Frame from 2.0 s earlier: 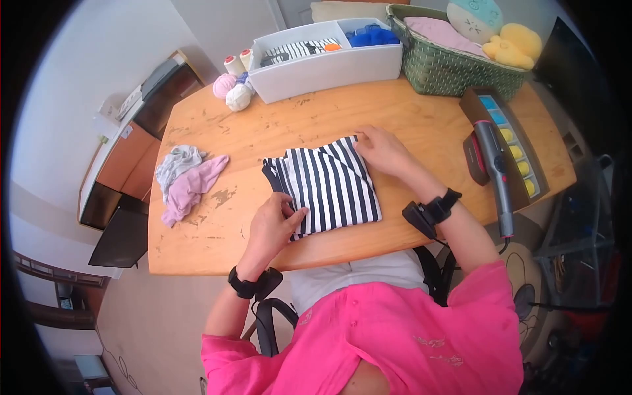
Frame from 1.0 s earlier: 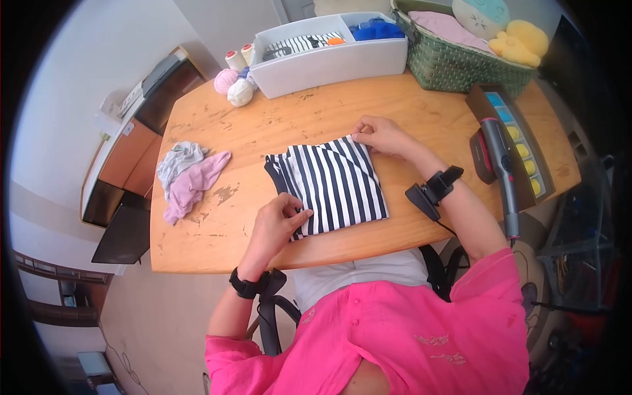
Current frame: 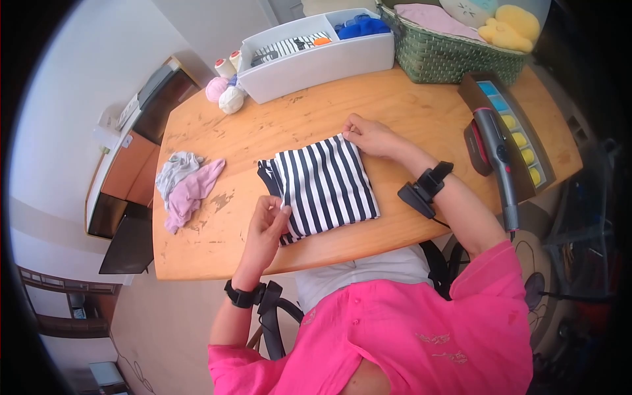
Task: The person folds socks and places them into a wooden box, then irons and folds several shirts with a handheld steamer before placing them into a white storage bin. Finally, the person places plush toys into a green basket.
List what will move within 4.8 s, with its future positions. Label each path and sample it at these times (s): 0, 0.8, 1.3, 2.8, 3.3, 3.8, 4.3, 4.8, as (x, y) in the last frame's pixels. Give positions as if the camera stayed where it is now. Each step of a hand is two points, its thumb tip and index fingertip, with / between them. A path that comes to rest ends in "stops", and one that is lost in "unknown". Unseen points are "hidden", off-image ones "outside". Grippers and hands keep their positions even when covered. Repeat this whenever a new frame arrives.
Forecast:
navy and white striped shirt: (320, 188) (315, 187) (319, 187) (307, 191) (312, 185) (299, 154) (316, 164) (279, 60)
left hand: (288, 208)/(283, 207) (287, 214)/(284, 188) (325, 208)/(303, 164) (254, 213)/(270, 192) (278, 237)/(290, 207) (240, 131)/(251, 125) (279, 165)/(284, 160) (245, 61)/(244, 54)
right hand: (344, 135)/(347, 132) (344, 193)/(347, 155) (336, 208)/(343, 154) (381, 193)/(350, 187) (379, 194)/(352, 185) (348, 105)/(345, 105) (350, 144)/(345, 144) (308, 30)/(302, 36)

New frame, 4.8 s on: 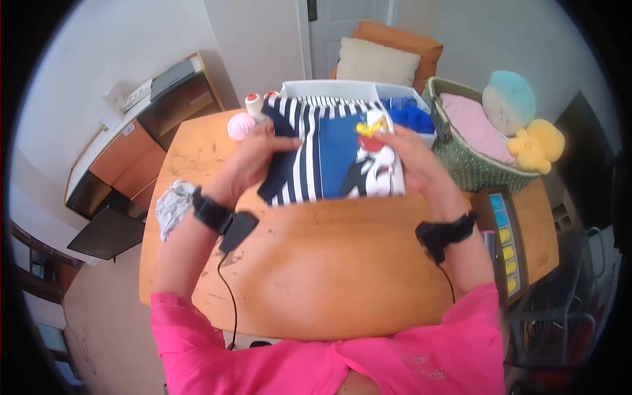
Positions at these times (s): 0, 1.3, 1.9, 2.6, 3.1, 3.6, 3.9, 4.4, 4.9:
navy and white striped shirt: (334, 153) (330, 114) (333, 115) (328, 109) stops
gray burger-print tank top: (175, 202) (175, 202) (175, 202) (175, 202) (175, 202) (182, 201) (183, 198) (142, 196) (146, 183)
left hand: (299, 142)/(297, 127) (308, 123)/(294, 103) (329, 140)/(326, 101) (214, 177)/(212, 166) (182, 267)/(175, 256) (188, 221)/(179, 206) (173, 208)/(173, 206) (101, 192)/(105, 188) (72, 187)/(79, 175)
right hand: (374, 132)/(363, 130) (357, 111)/(362, 103) (328, 123)/(351, 98) (331, 126)/(342, 117) (328, 147)/(351, 140) (328, 148)/(351, 140) (328, 147)/(350, 139) (328, 147)/(350, 140) (333, 148)/(348, 134)

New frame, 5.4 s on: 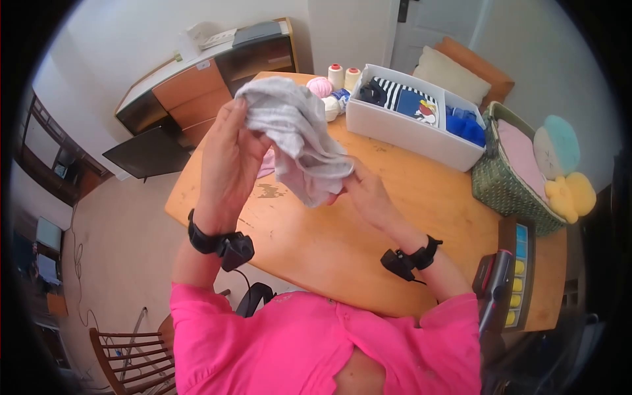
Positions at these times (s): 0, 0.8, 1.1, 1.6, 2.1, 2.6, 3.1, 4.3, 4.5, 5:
gray burger-print tank top: (298, 138) (330, 197) (328, 182) (349, 157) (458, 133) (365, 217) (372, 218) (375, 229) stops
left hand: (236, 100)/(257, 95) (317, 182)/(323, 173) (298, 168)/(309, 157) (298, 114)/(306, 112) (410, 66)/(426, 89) (287, 197)/(289, 199) (295, 219)/(301, 205) (297, 240)/(288, 233) (319, 284)/(324, 266) (333, 281)/(333, 270)
right hand: (332, 174)/(328, 160) (354, 203)/(353, 182) (380, 182)/(378, 174) (417, 132)/(404, 108) (560, 46)/(536, 23) (348, 158)/(351, 137) (418, 289)/(435, 283) (424, 298)/(434, 290) (422, 302)/(435, 291) (425, 305)/(432, 294)

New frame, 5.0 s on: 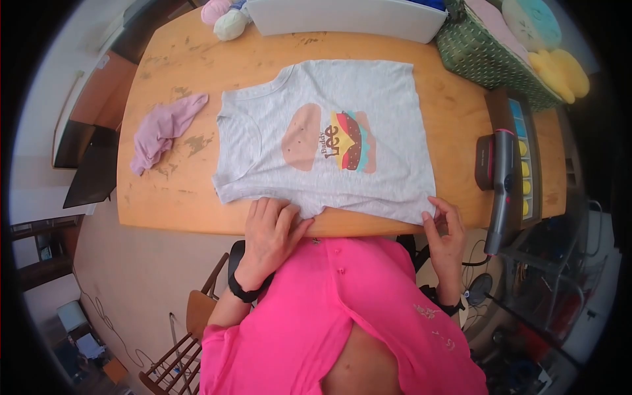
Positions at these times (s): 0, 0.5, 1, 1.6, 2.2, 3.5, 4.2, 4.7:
left hand: (304, 220)/(296, 208) (285, 211)/(283, 205) (303, 235)/(299, 196) (300, 243)/(306, 230) (293, 239)/(299, 224) (262, 228)/(269, 225) (292, 177)/(292, 127) (337, 104)/(317, 66)
right hand: (427, 215)/(433, 200) (434, 215)/(436, 207) (426, 217)/(428, 207) (418, 227)/(423, 210) (430, 231)/(440, 211) (406, 218)/(418, 184) (362, 162)/(382, 111) (364, 93)/(387, 61)

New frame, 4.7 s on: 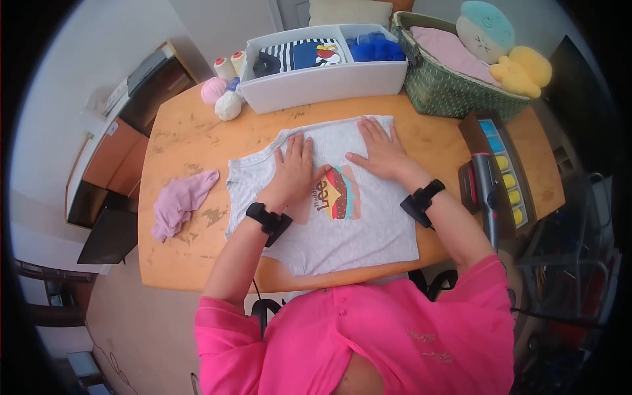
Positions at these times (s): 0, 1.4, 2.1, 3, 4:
gray burger-print tank top: (323, 196) (310, 185) stops
left hand: (327, 170)/(306, 139) (275, 224)/(245, 188) (275, 225)/(245, 188) (275, 224)/(245, 188) (252, 240)/(242, 213)
right hand: (348, 156)/(364, 122) (316, 163)/(325, 128) (343, 127)/(351, 104) (327, 183)/(337, 144) (477, 227)/(497, 216)

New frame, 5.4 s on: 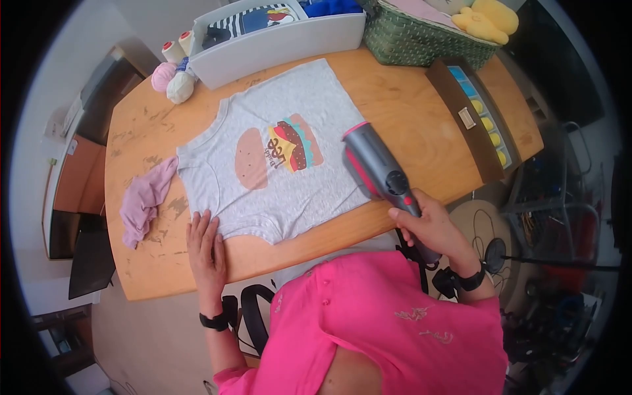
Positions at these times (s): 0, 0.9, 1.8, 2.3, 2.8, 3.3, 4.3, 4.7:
gray and pink handheld steamer: (383, 172) (269, 132) (339, 162) (372, 168) (346, 146) (243, 188) (310, 92) (371, 82)
left hand: (215, 236)/(216, 219) (215, 237)/(215, 220) (217, 237)/(215, 220) (216, 237)/(216, 220) (225, 249)/(223, 232) (229, 251)/(227, 234) stops
right hand: (391, 212)/(398, 210) (284, 159)/(297, 155) (361, 199)/(369, 198) (386, 204)/(393, 203) (355, 191)/(363, 188) (265, 216)/(284, 208) (316, 112)/(325, 120) (368, 102)/(375, 115)

